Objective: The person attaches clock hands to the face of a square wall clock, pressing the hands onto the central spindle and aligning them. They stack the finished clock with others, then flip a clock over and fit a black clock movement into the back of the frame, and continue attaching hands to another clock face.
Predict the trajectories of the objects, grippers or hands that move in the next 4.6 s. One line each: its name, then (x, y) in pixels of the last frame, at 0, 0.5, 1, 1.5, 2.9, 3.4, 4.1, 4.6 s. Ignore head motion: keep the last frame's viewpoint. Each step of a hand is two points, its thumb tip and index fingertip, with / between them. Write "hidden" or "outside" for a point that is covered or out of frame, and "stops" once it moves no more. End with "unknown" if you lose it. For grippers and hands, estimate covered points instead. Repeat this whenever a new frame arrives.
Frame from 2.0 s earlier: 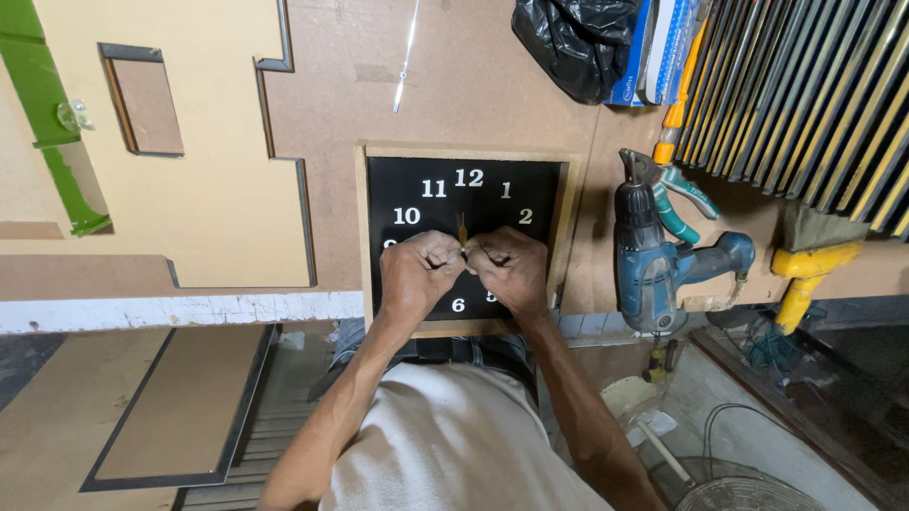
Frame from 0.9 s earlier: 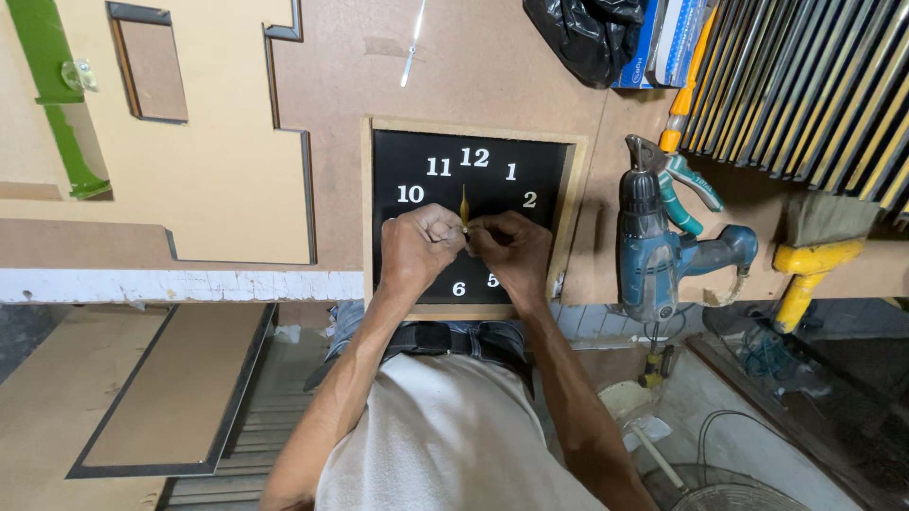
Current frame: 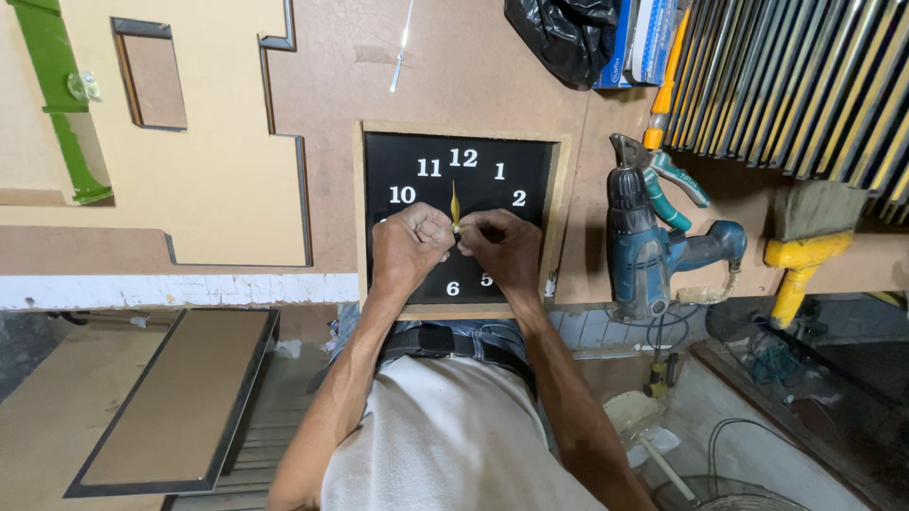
square black-faced clock with wooden frame: (459, 224) (459, 224) (459, 224) (459, 224) (469, 229) (381, 293) (463, 244) (460, 236)
short gold hour hand: (454, 207) (464, 229) (475, 219) (469, 213) (460, 214) stops
blue cardboard box with white lid: (638, 43) (638, 43) (638, 43) (638, 43) (638, 43) (638, 43) (638, 43) (663, 42)
left hand: (451, 227)/(448, 223) (461, 249)/(456, 247) (463, 241)/(463, 227) (461, 233)/(459, 217) (424, 101)/(404, 97) (277, 253)/(232, 215) (392, 204)/(365, 163) (523, 162)/(523, 127)
right hand: (465, 222)/(462, 220) (474, 248)/(472, 244) (481, 242)/(481, 228) (477, 234)/(475, 219) (561, 234)/(570, 214) (500, 347)/(521, 323) (597, 212)/(626, 179) (673, 96)/(727, 43)

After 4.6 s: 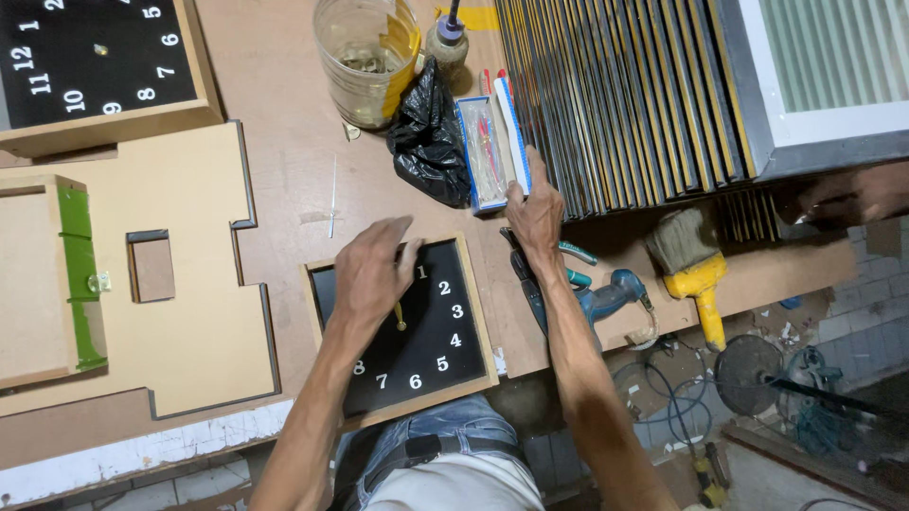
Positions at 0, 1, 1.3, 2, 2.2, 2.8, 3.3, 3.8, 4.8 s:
left hand: (414, 243)/(405, 218) (456, 198)/(470, 172) (454, 192)/(471, 178) (469, 167)/(475, 149) (488, 151)/(468, 153) (463, 147)/(457, 149) (474, 148)/(462, 153) (479, 152)/(462, 159) (476, 193)/(472, 204)
right hand: (518, 181)/(533, 141) (509, 167)/(510, 177) (505, 172)/(499, 170) (507, 171)/(505, 173) (495, 176)/(497, 164) (489, 177)/(490, 169) (487, 174)/(490, 170) (487, 188)/(494, 180) (531, 224)/(528, 218)

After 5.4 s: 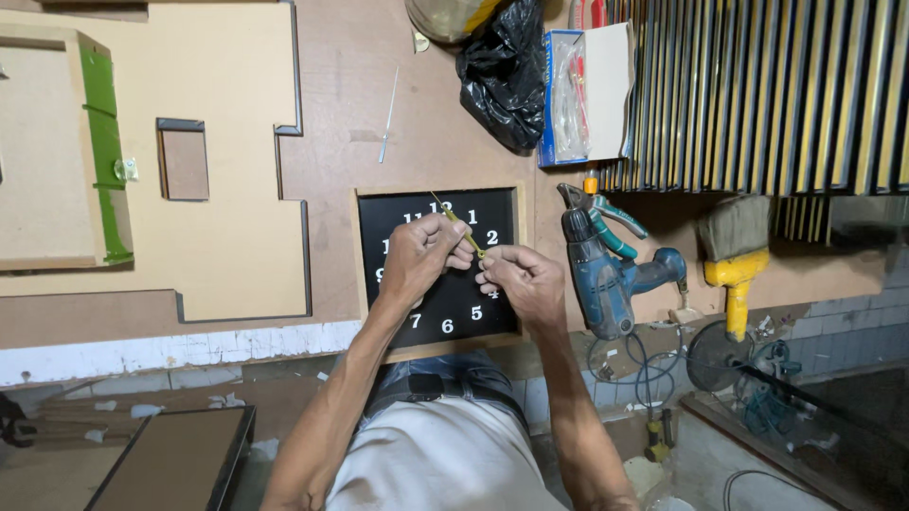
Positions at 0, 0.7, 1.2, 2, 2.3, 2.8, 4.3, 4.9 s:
long gold minute hand: (464, 234) (446, 260) (437, 261) (415, 267) (415, 265) (415, 262) (421, 255) (420, 250)
left hand: (461, 224)/(467, 238) (428, 224)/(433, 228) (458, 281)/(458, 285) (427, 272)/(432, 282) (425, 268)/(432, 281) (426, 267)/(433, 275) (437, 275)/(432, 278) (439, 272)/(435, 280)
right hand: (493, 261)/(488, 255) (475, 289)/(468, 290) (471, 296)/(466, 298) (456, 276)/(454, 277) (454, 271)/(453, 273) stops

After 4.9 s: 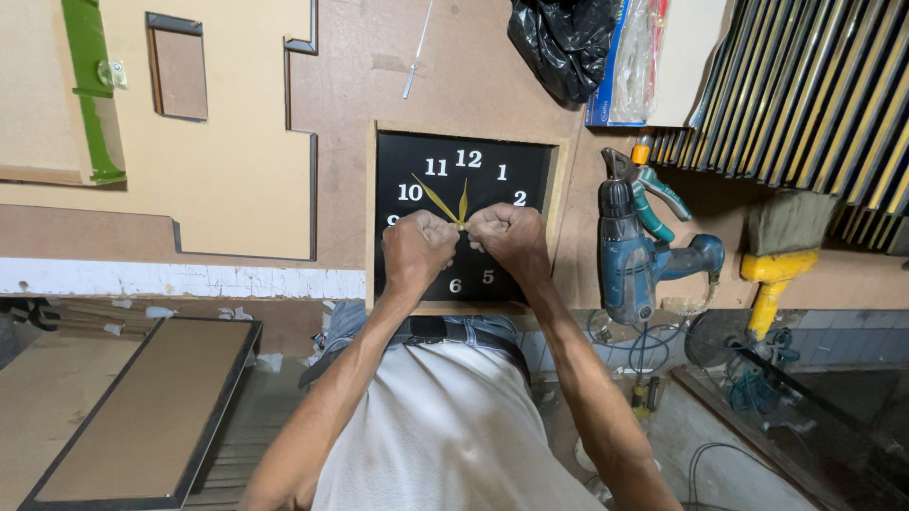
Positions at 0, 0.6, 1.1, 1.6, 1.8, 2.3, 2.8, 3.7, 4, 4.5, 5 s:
long gold minute hand: (438, 200) (437, 197) (463, 194) (463, 192) (465, 192) (465, 193) (463, 194) (472, 251) (448, 198) (489, 219) (463, 194)
left hand: (455, 227)/(449, 235) (443, 220)/(442, 216) (448, 202)/(457, 172) (448, 198)/(454, 171) (450, 201)/(462, 171) (451, 201)/(460, 167) (449, 206)/(457, 172) (415, 218)/(415, 187) (391, 219)/(402, 184) (402, 219)/(413, 189) (418, 219)/(421, 194)
right hand: (471, 220)/(472, 224) (473, 222)/(474, 214) (471, 225)/(469, 197) (474, 224)/(475, 188) (472, 229)/(474, 177) (471, 228)/(479, 175) (471, 226)/(475, 172) (503, 276)/(486, 249) (478, 218)/(462, 177) (498, 253)/(489, 215) (498, 216)/(504, 154)

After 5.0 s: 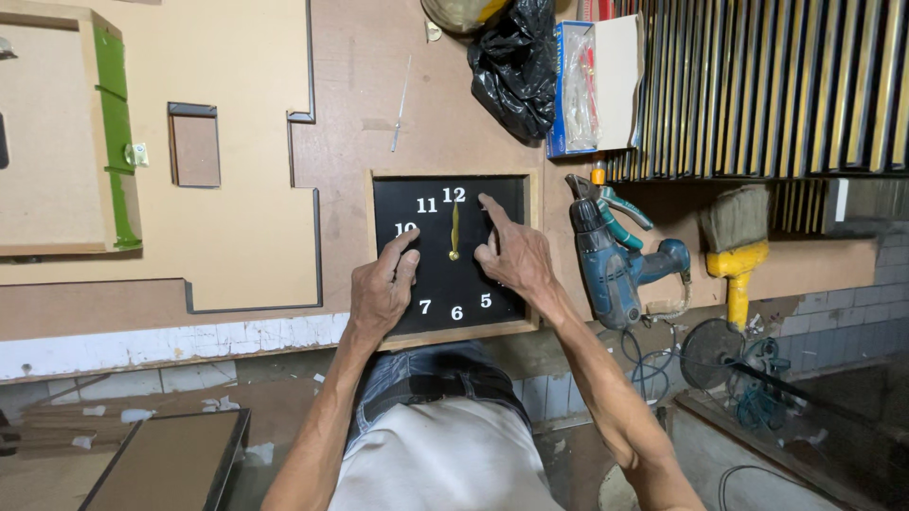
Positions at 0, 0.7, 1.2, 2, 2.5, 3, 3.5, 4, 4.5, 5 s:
thin gold second hand: (402, 105) (416, 133) (427, 155) (438, 220) (439, 228) (439, 242) (436, 263) stops
left hand: (417, 253)/(417, 230) (425, 249)/(417, 227) (397, 224)/(402, 208) (449, 246)/(451, 248) (453, 245)/(455, 248) (462, 273)/(462, 274) (451, 273)/(453, 278) stops
right hand: (488, 244)/(485, 190) (390, 112)/(395, 113) (438, 162)/(428, 161) (465, 255)/(461, 255) (473, 265)/(464, 268) (480, 281)/(472, 287) (478, 287)/(470, 288) (471, 282)/(465, 285) (464, 285)/(460, 294) (465, 283)/(465, 279)

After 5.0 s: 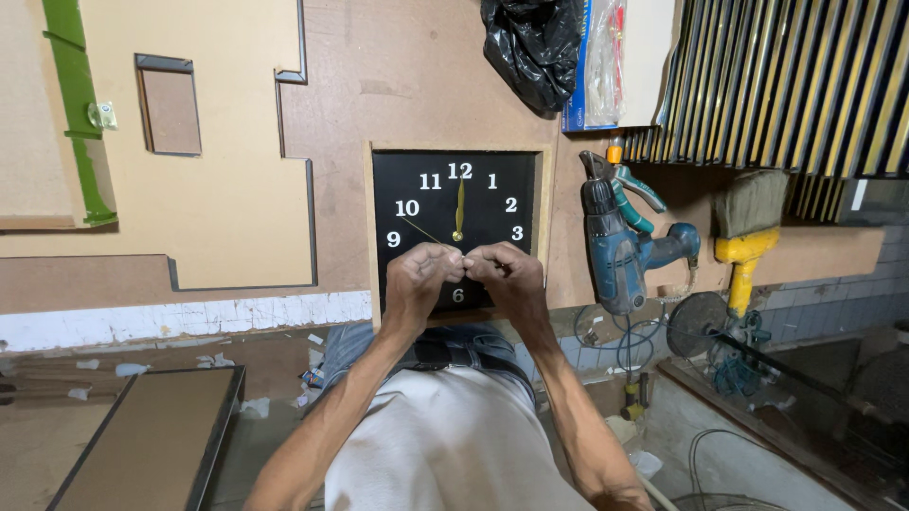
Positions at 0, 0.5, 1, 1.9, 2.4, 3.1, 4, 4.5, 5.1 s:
thin gold second hand: (430, 237) (429, 237) (428, 240) (430, 226) (458, 211) (471, 212) (459, 215) (463, 213) (466, 211)
left hand: (456, 255)/(459, 256) (454, 242)/(456, 244) (447, 245)/(450, 248) (443, 239)/(454, 235) (436, 273)/(433, 254) (432, 273)/(432, 253) (433, 271)/(430, 250) (450, 242)/(446, 225) (455, 229)/(453, 213)
right hand: (467, 263)/(466, 259) (471, 245)/(474, 240) (471, 245)/(470, 243) (469, 235)/(473, 235) (466, 262)/(471, 244) (461, 264)/(470, 245) (473, 254)/(485, 237) (463, 256)/(473, 242) (469, 250)/(480, 230)

